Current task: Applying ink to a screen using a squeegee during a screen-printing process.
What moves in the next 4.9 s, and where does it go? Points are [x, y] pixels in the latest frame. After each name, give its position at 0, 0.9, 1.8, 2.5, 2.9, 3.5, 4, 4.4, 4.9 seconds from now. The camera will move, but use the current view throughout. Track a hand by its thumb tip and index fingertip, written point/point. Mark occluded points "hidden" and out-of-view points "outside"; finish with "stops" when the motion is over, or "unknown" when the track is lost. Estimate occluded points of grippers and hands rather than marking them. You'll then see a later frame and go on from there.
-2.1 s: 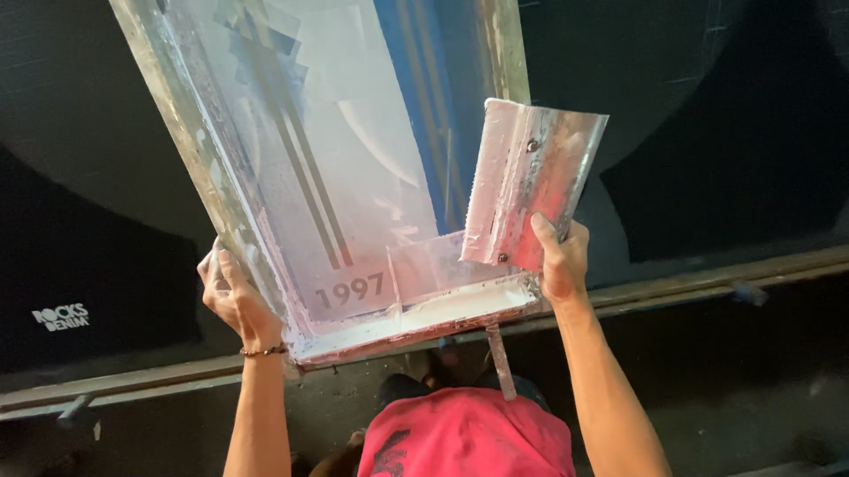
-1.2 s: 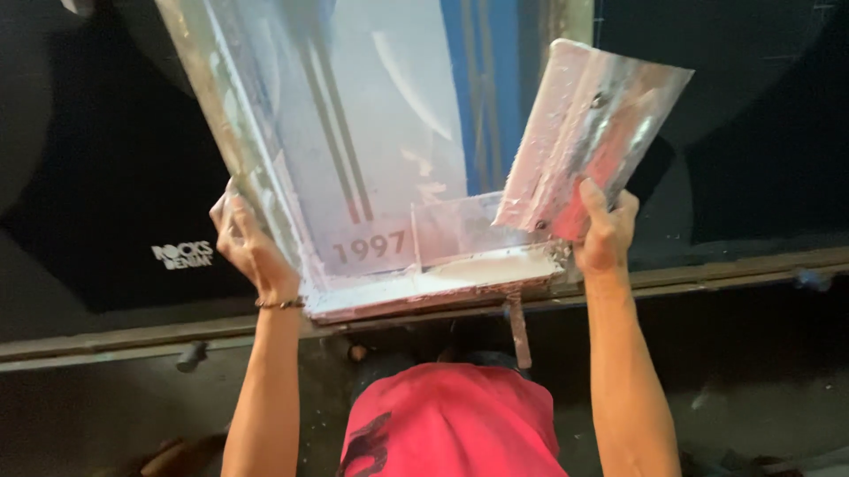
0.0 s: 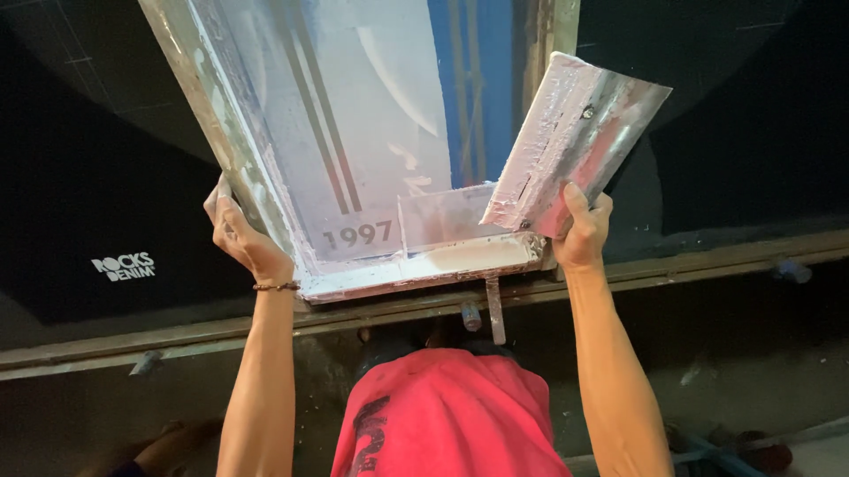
metal squeegee: [574, 146] [568, 143] [563, 128] [458, 244] [458, 249] [457, 251] [453, 221] [456, 225] [461, 270]
left hand: [230, 197]/[230, 166] [211, 189]/[218, 155] [219, 183]/[229, 149] [424, 251]/[423, 219] [422, 260]/[415, 245] [417, 261]/[409, 247] [416, 246]/[412, 228] [411, 245]/[411, 238] [409, 286]/[416, 282]
right hand: [570, 192]/[561, 172] [557, 170]/[563, 206] [568, 172]/[554, 156] [484, 253]/[506, 241] [499, 253]/[503, 237] [479, 253]/[502, 243] [475, 236]/[495, 217] [495, 214]/[503, 216] [498, 262]/[497, 260]

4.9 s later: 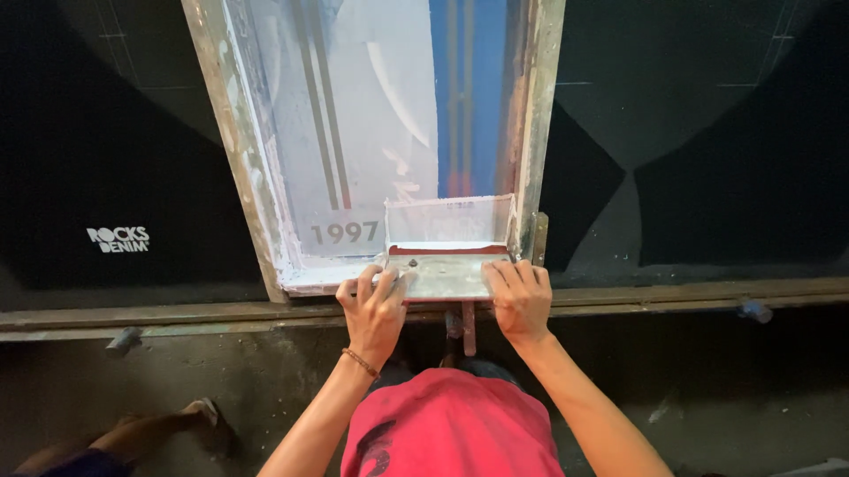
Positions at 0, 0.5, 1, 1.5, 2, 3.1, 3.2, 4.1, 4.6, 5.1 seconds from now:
wooden screen-printing frame: [385, 130] [385, 130] [385, 130] [385, 130] [385, 130] [385, 130] [385, 130] [394, 111] stops
metal squeegee: [448, 274] [451, 232] [446, 281] [451, 232] [446, 279] [447, 298] [451, 283] [536, 191] [547, 165] [548, 164]
left hand: [397, 286]/[405, 282] [399, 239]/[407, 239] [395, 290]/[407, 288] [403, 239]/[408, 239] [394, 288]/[406, 287] [397, 312]/[403, 298] [405, 295]/[409, 277] [300, 214]/[245, 191] [273, 195]/[243, 176] [272, 192]/[244, 176]
right hand: [485, 269]/[483, 267] [494, 225]/[491, 225] [490, 279]/[481, 274] [494, 225]/[491, 228] [488, 278]/[481, 272] [478, 290]/[487, 293] [482, 282]/[496, 284] [520, 222]/[531, 215] [530, 198]/[538, 222] [533, 194]/[537, 216]

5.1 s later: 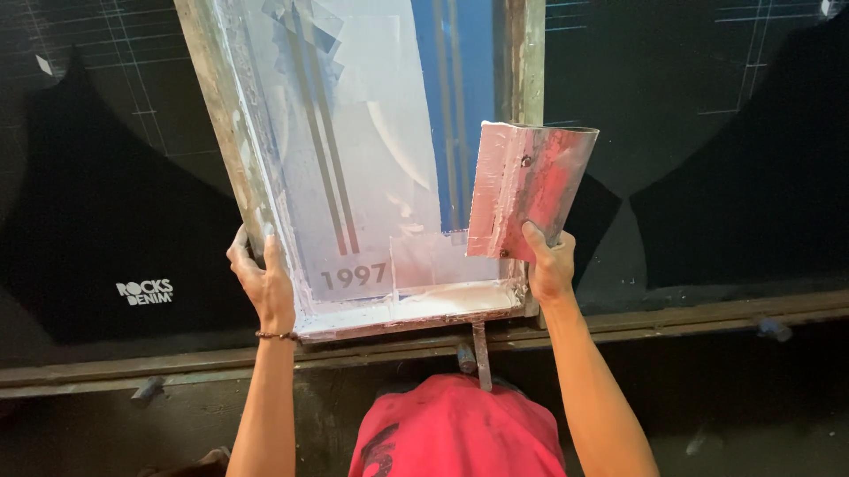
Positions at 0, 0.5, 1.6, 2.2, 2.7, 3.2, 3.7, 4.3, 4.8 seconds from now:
wooden screen-printing frame: [379, 154] [382, 166] [384, 172] [388, 159] [393, 170] [400, 175] [388, 181] stops
metal squeegee: [529, 191] [533, 179] [539, 166] [544, 158] [549, 164] [560, 166] [550, 177] [548, 183] [538, 185]
right hand: [519, 220]/[524, 240] [517, 211]/[525, 234] [515, 206]/[515, 216] [532, 206]/[529, 204] [539, 215]/[541, 201] [546, 215]/[547, 215] [527, 213]/[531, 219] [530, 221]/[535, 237] [521, 218]/[529, 239]

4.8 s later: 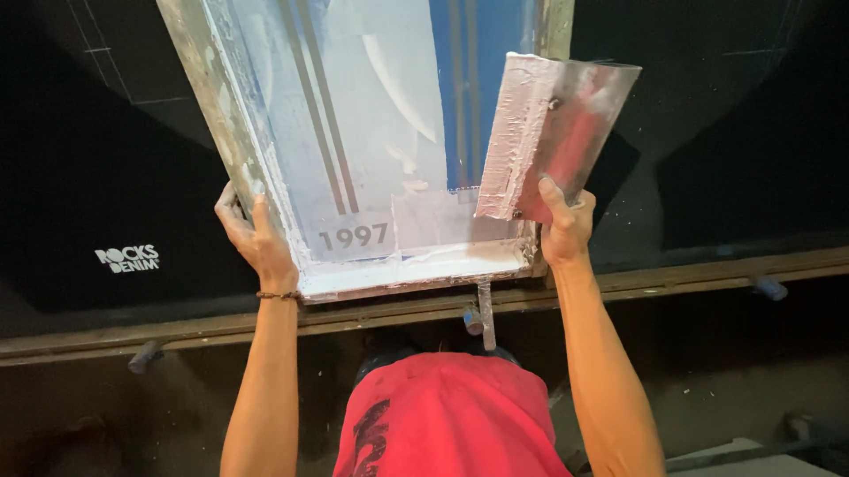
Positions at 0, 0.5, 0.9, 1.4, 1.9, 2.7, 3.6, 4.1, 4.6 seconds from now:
metal squeegee: [554, 138] [550, 122] [543, 126] [532, 133] [456, 248] [448, 249] [454, 260] [453, 212] [451, 263]
left hand: [262, 193]/[242, 181] [245, 175]/[223, 155] [242, 177]/[217, 156] [245, 184]/[217, 158] [414, 258]/[413, 233] [405, 262]/[401, 246] [409, 282]/[417, 268] [406, 231]/[411, 220] [403, 285]/[413, 271]
right hand: [534, 175]/[542, 198] [545, 173]/[542, 156] [523, 162]/[534, 191] [514, 165]/[521, 182] [483, 250]/[507, 247] [481, 255]/[502, 246] [492, 258]/[488, 253] [494, 207]/[490, 207] [488, 262]/[484, 255]

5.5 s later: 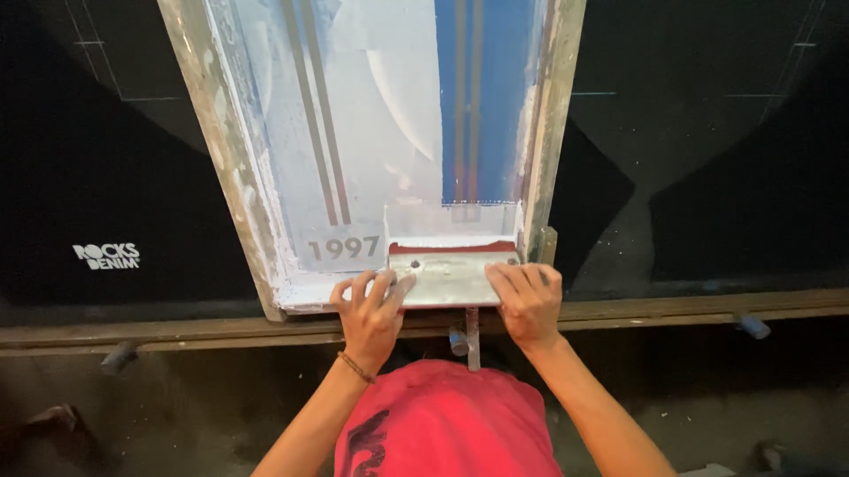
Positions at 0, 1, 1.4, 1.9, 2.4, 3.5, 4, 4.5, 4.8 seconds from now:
metal squeegee: [452, 274] [450, 310] [461, 282] [563, 193] [563, 180] [561, 165] [568, 170] [572, 164] [577, 155]
left hand: [398, 293]/[410, 282] [397, 333]/[408, 308] [396, 294]/[378, 267] [265, 225]/[235, 207] [255, 211]/[243, 196] [247, 209]/[233, 194] [249, 201]/[240, 185] stops
right hand: [489, 275]/[485, 270] [486, 318]/[485, 298] [494, 291]/[507, 285] [540, 229]/[552, 235] [540, 214]/[549, 228] [535, 200]/[541, 219] [541, 207]/[548, 231] [545, 203]/[552, 213] [552, 200]/[555, 208]

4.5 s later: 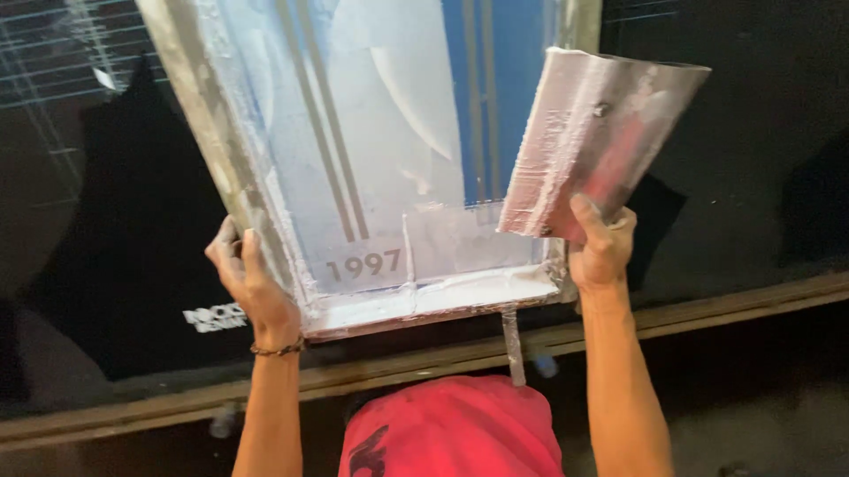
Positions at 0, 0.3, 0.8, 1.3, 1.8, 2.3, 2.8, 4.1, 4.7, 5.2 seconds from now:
metal squeegee: [597, 146] [598, 137] [594, 148] [587, 154] [578, 157] [571, 154] [575, 160] [459, 285] [459, 294] [466, 265]
left hand: [255, 228]/[240, 211] [253, 230]/[235, 210] [253, 231]/[235, 211] [249, 233]/[236, 214] [250, 237]/[240, 218] [241, 235]/[236, 210] [241, 236]/[230, 213] [412, 300]/[409, 279] [409, 306]/[397, 300] [414, 296]/[418, 279]
right hand: [571, 192]/[579, 203] [576, 189]/[581, 197] [582, 211]/[594, 207] [576, 212]/[589, 204] [560, 198]/[569, 215] [557, 199]/[568, 215] [557, 203]/[568, 221] [492, 287]/[511, 276] [496, 296]/[514, 282] [512, 264]/[505, 257]

